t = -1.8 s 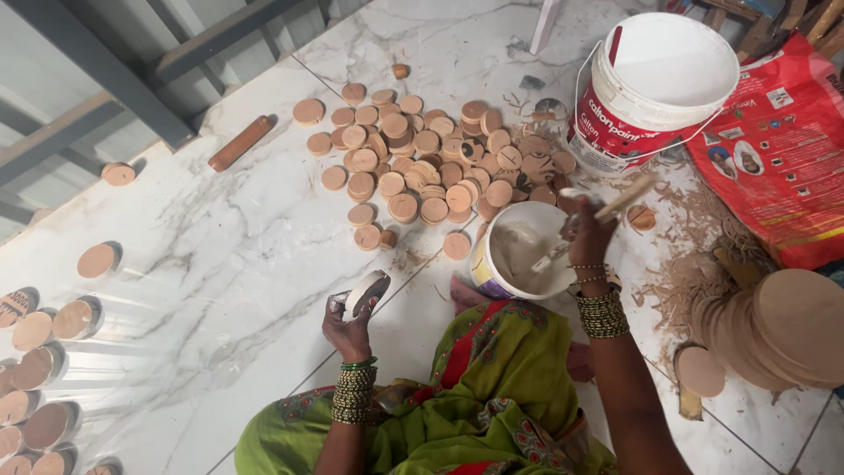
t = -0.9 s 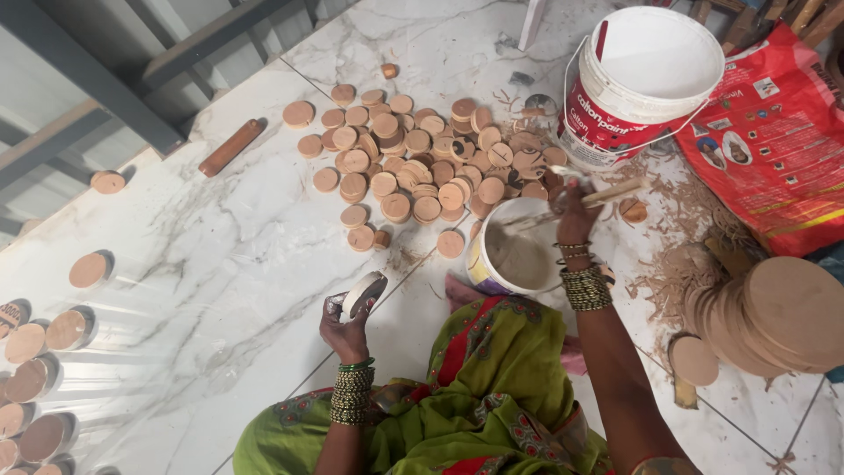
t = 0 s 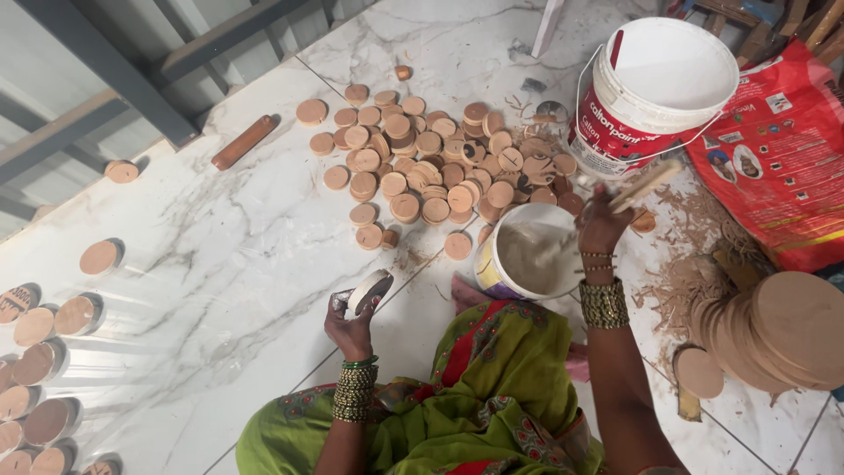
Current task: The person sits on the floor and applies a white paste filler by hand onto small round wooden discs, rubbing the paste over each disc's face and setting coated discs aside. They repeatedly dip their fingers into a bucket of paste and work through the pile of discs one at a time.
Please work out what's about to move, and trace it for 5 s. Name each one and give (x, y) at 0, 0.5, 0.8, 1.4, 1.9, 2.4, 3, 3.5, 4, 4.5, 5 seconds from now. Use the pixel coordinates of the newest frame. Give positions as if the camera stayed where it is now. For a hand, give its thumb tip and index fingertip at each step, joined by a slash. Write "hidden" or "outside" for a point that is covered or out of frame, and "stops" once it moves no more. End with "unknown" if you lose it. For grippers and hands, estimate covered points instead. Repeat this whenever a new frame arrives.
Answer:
round wooden disc with dark marking and white-coated rim: (369, 293) (369, 290) (372, 292) (484, 203) (395, 241) (351, 280) (342, 289) (352, 290) (376, 292) (392, 286) (396, 281)
long wooden stirring stick: (608, 211) (590, 199) (590, 213) (619, 256) (592, 239) (601, 231) (626, 211) stops
left hand: (375, 298)/(357, 294) (374, 297)/(355, 292) (379, 295)/(360, 290) (483, 210)/(472, 200) (399, 248)/(386, 232) (355, 289)/(341, 271) (345, 296)/(333, 280) (357, 300)/(343, 281) (381, 302)/(366, 286) (399, 290)/(381, 283) (406, 285)/(385, 278)
right hand: (606, 179)/(595, 185) (578, 164)/(580, 183) (591, 174)/(589, 183) (593, 222)/(593, 219) (593, 206)/(587, 212) (588, 199)/(584, 209) (603, 190)/(607, 197) (527, 245)/(528, 237) (492, 262)/(486, 257) (521, 244)/(513, 238) (499, 242)/(493, 235)

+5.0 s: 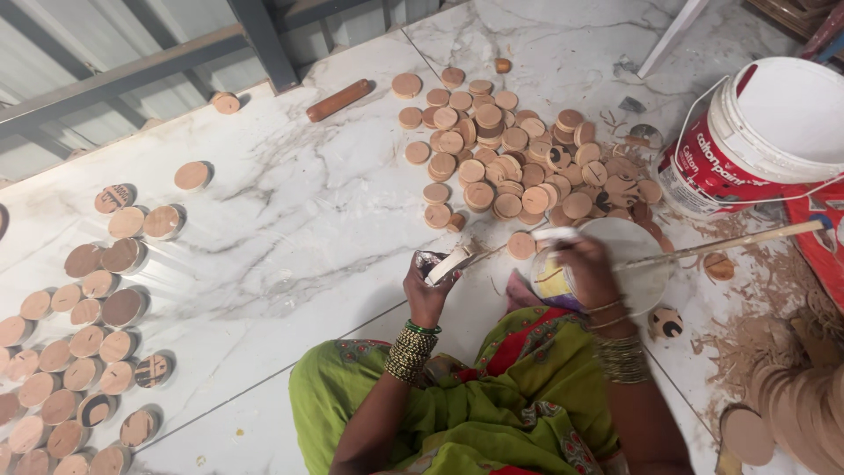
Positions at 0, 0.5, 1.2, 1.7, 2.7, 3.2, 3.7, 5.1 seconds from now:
round wooden disc with dark marking and white-coated rim: (450, 265) (449, 264) (444, 257) (447, 263) (472, 279) (467, 276) (453, 270) (440, 288)
left hand: (459, 271)/(440, 259) (459, 267)/(440, 257) (452, 264)/(433, 255) (457, 271)/(440, 256) (474, 292)/(469, 261) (466, 287)/(461, 259) (456, 281)/(447, 256) (445, 293)/(433, 276)
right hand: (561, 252)/(555, 244) (485, 273)/(478, 265) (493, 272)/(486, 265) (483, 267)/(462, 244) (505, 294)/(485, 268) (503, 270)/(488, 251) (528, 255)/(513, 245) (587, 298)/(573, 294)

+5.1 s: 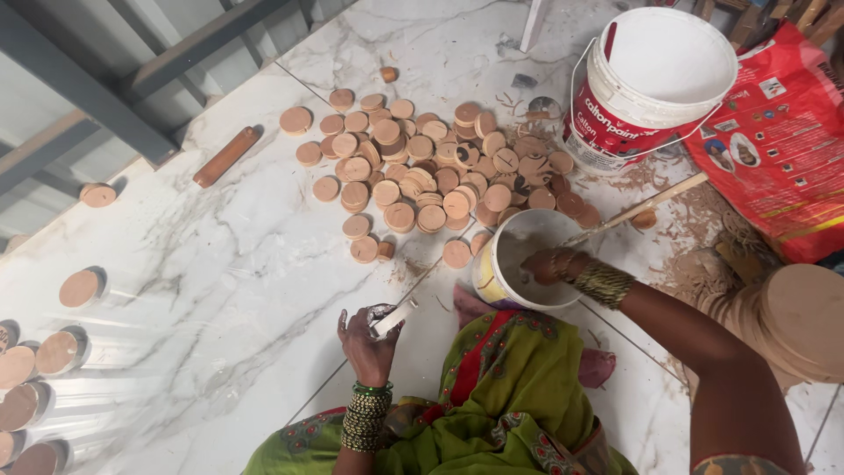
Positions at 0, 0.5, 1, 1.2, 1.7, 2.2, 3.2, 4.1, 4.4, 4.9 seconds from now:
round wooden disc with dark marking and white-coated rim: (393, 319) (399, 310) (404, 308) (406, 308) (407, 309) (407, 308) (409, 295) stops
left hand: (400, 322)/(383, 309) (407, 312)/(387, 302) (411, 312)/(388, 300) (413, 314)/(390, 301) (415, 313)/(393, 301) (415, 312)/(396, 302) (418, 300)/(393, 285) (415, 301)/(397, 286) (421, 301)/(403, 290) (416, 300)/(395, 283)
right hand: (538, 278)/(526, 278) (534, 251)/(521, 244) (537, 295)/(536, 293) (536, 298)/(536, 296) (533, 295)/(534, 295) (541, 242)/(529, 244) (444, 296)/(421, 277) (444, 295)/(412, 284) (458, 301)/(426, 283) (449, 294)/(417, 279)

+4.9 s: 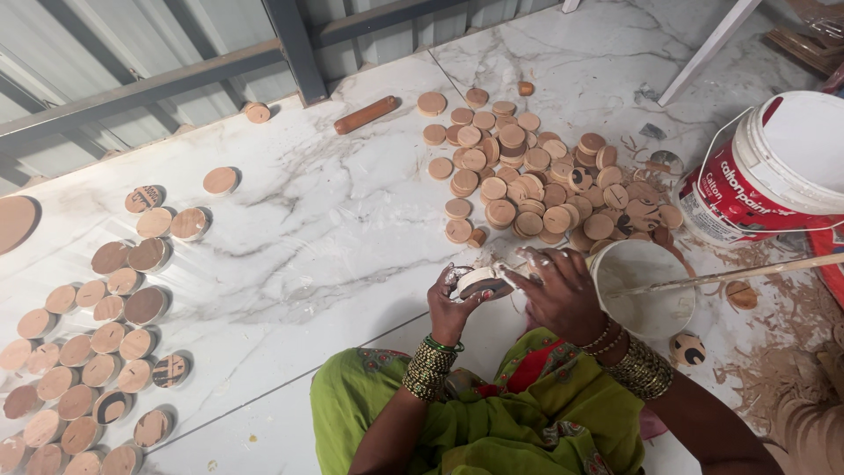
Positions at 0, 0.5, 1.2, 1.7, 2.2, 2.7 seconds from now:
left hand: (487, 291)/(472, 270) (489, 292)/(474, 271) (493, 302)/(487, 279) (492, 300)/(489, 276) (486, 292)/(479, 270) (486, 290)/(475, 271)
right hand: (529, 291)/(506, 265) (527, 291)/(504, 267) (528, 273)/(509, 261) (536, 259)/(517, 258) (526, 285)/(503, 265) (526, 282)/(510, 263)

